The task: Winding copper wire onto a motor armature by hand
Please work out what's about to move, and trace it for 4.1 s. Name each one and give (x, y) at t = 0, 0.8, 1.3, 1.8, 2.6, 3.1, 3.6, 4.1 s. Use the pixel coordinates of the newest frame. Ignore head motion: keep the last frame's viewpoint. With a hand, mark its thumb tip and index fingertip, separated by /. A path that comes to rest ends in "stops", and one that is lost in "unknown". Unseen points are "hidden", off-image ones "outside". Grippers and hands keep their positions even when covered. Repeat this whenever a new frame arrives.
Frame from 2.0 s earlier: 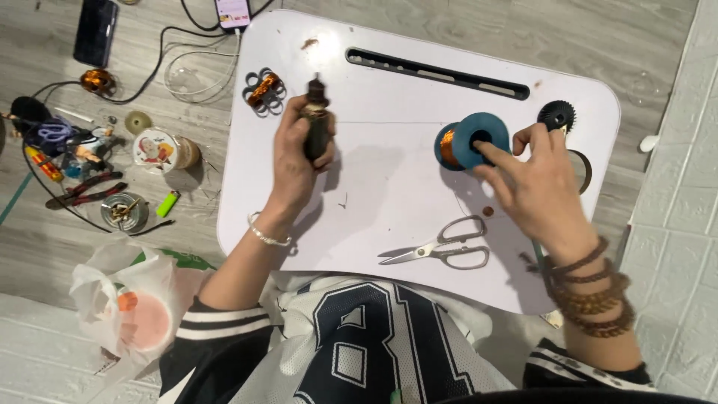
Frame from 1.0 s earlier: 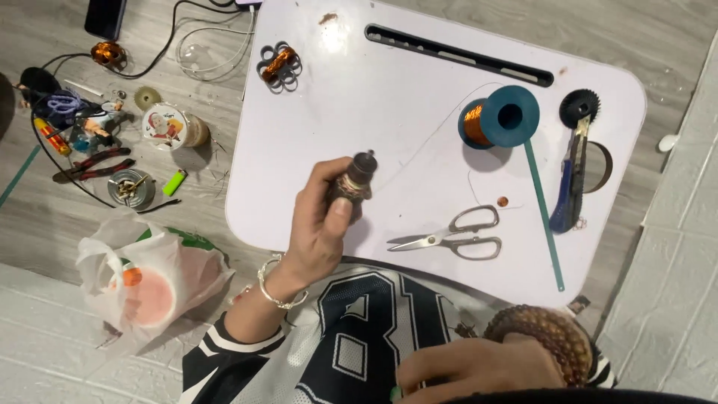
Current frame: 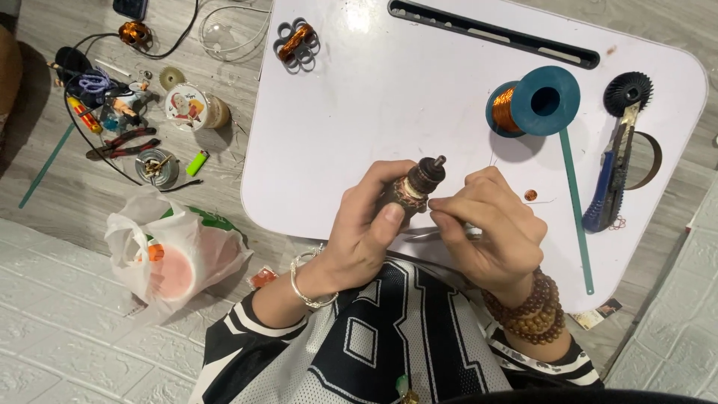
metal motor armature: (408, 194) (410, 200) (414, 206) (420, 232) (429, 237) (432, 225) (424, 203) (397, 181)
thin copper wire strand: (431, 205) (433, 207) (439, 207) (432, 214) (442, 220) (443, 217) (436, 206) (415, 189)
left hand: (399, 206)/(421, 169) (391, 200)/(426, 176) (393, 195)/(434, 189) (406, 221)/(424, 187) (429, 251)/(428, 212) (429, 233)/(431, 198) (419, 204)/(416, 181) (407, 186)/(387, 157)
right hand: (430, 211)/(436, 206) (433, 211)/(440, 205) (435, 211)/(442, 203) (433, 222)/(438, 213) (442, 224)/(454, 226) (451, 229)/(451, 225) (446, 222)/(445, 216) (427, 201)/(420, 190)

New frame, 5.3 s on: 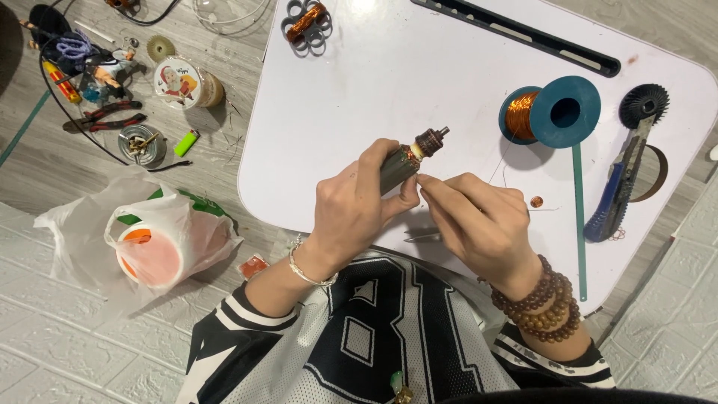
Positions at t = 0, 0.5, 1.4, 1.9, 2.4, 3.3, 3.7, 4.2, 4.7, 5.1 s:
metal motor armature: (401, 166) (394, 165) (399, 167) (399, 166) (403, 169) (407, 170) (410, 172) (414, 174) (424, 183) (430, 190)
thin copper wire strand: (418, 177) (418, 176) (434, 179) (434, 181) (437, 180) (441, 182) (439, 182) (442, 186) (452, 193) hidden
left hand: (419, 172)/(394, 141) (411, 168)/(387, 138) (410, 175)/(399, 144) (410, 172)/(398, 141) (411, 177)/(403, 147) (415, 177)/(408, 146) (417, 180)/(411, 146) (419, 182)/(414, 147) (428, 191)/(429, 155) (432, 199)/(435, 155)
right hand: (431, 182)/(416, 182) (432, 182)/(419, 181) (442, 181)/(440, 180) (442, 184)/(442, 184) (444, 180)/(442, 180) (449, 183)/(448, 184) (447, 184)/(445, 184) (451, 190)/(446, 181) (456, 186)/(466, 158) (446, 204)/(460, 167)

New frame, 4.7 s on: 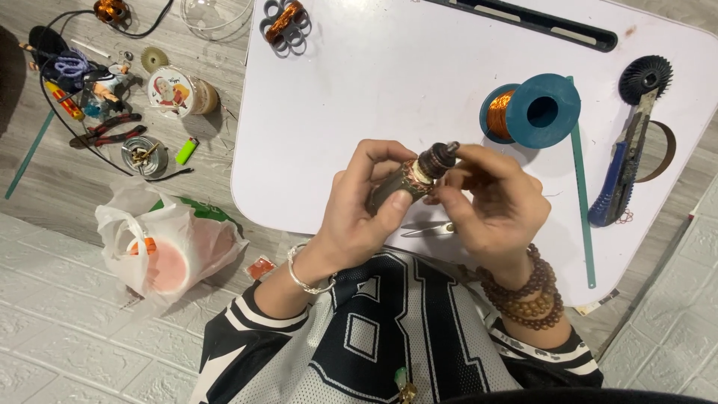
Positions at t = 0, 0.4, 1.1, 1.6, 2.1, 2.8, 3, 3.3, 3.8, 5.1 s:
metal motor armature: (406, 184) (412, 191) (416, 192) (411, 191) (409, 189) (409, 186) (409, 185) (408, 184) (408, 186) (321, 141)
thin copper wire strand: (435, 193) hidden hidden hidden (438, 198) (437, 202) (434, 203) (434, 203) (434, 203) (518, 151)
left hand: (408, 193)/(411, 154) (412, 201)/(417, 154) (419, 205)/(422, 158) (416, 198)/(419, 158) (416, 196)/(415, 157) (421, 193)/(418, 153) (419, 192)/(417, 153) (418, 192)/(414, 155) (413, 194)/(414, 156) (334, 153)/(339, 115)
right hand: (439, 185)/(449, 155) (430, 204)/(443, 165) (429, 204)/(444, 172) (426, 198)/(445, 166) (435, 194)/(462, 171) (448, 197)/(443, 199) (446, 199)/(440, 203) (442, 202)/(441, 202) (442, 205)/(439, 204) (525, 159)/(530, 153)

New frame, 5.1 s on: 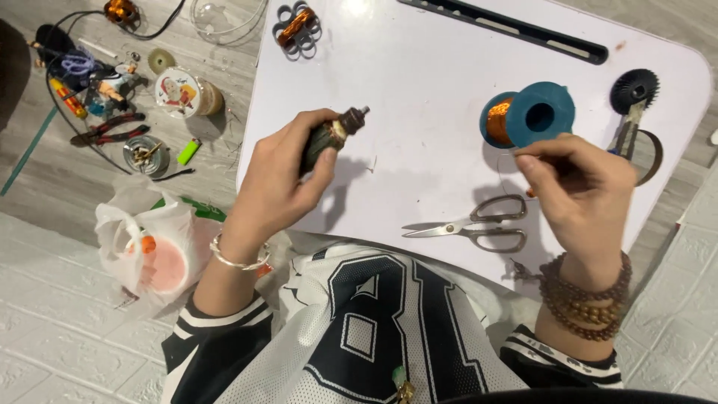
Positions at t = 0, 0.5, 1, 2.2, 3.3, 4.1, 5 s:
metal motor armature: (323, 140) (366, 128) (362, 107) (324, 119) (216, 141) (219, 209) (257, 210)
thin copper wire strand: (508, 153) (438, 159) (419, 165) (459, 123) (306, 117) (356, 63) (338, 83)
left hand: (335, 153)/(340, 116) (383, 145)/(385, 115) (382, 185)/(387, 185) (346, 127)/(340, 110) (287, 129)/(282, 140) (335, 127)/(285, 86) (329, 94)/(306, 101)
right hand: (515, 161)/(520, 154) (451, 155)/(447, 158) (452, 143)/(448, 148) (500, 126)/(493, 125) (326, 118)/(313, 116) (400, 47)/(395, 42) (368, 56)/(365, 55)

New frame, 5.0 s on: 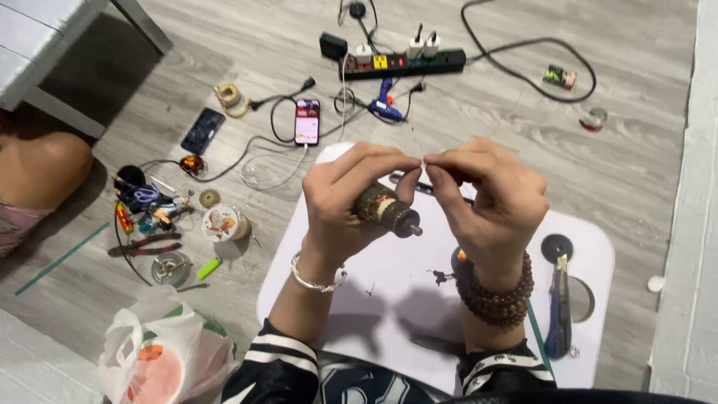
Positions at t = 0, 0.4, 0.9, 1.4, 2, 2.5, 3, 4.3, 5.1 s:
metal motor armature: (379, 206) (400, 209) (387, 206) (375, 195) (381, 195) (392, 214) (405, 224) (382, 217) (391, 219)
thin copper wire strand: (423, 163) (436, 157) (436, 150) (438, 164) (445, 170) (444, 164) (448, 176) (444, 176) (456, 185)
left hand: (418, 167)/(418, 162) (441, 179)/(425, 157) (428, 169)/(421, 154) (430, 180)/(427, 167) (439, 187)/(431, 182) (438, 182)/(432, 165) (441, 188)/(436, 178) (436, 187)/(428, 175) (449, 202)/(441, 188)
right hand: (433, 157)/(433, 156) (439, 169)/(449, 154) (441, 167)/(450, 153) (448, 175)/(451, 163) (450, 174)/(464, 166) (454, 172)/(464, 165) (465, 172)/(465, 169) (452, 183)/(464, 173) (468, 182)/(473, 179)

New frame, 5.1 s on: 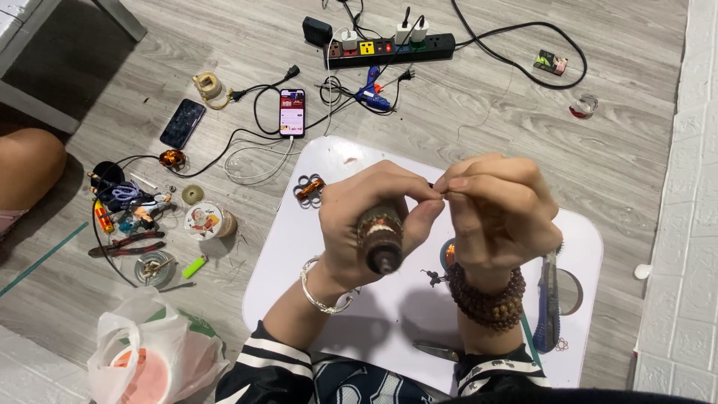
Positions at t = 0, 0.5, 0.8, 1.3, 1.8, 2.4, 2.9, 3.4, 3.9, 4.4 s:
metal motor armature: (379, 229) (388, 241) (395, 237) (383, 237) (384, 236) (380, 237) (386, 244) (379, 232) (389, 242) (382, 229)
left hand: (438, 210)/(429, 196) (442, 200)/(433, 184) (432, 193)/(427, 183) (440, 206)/(433, 189) (437, 203)/(431, 187) (436, 200)/(428, 185) (432, 200)/(432, 184) (436, 203)/(429, 186) stops
right hand: (456, 190)/(461, 187) (450, 186)/(461, 179) (448, 188)/(456, 182) (447, 188)/(462, 179) (451, 187)/(471, 180) (447, 191)/(463, 185) (453, 184)/(463, 179) (451, 193)/(459, 183) (479, 180)/(483, 179) (450, 189)/(456, 183)

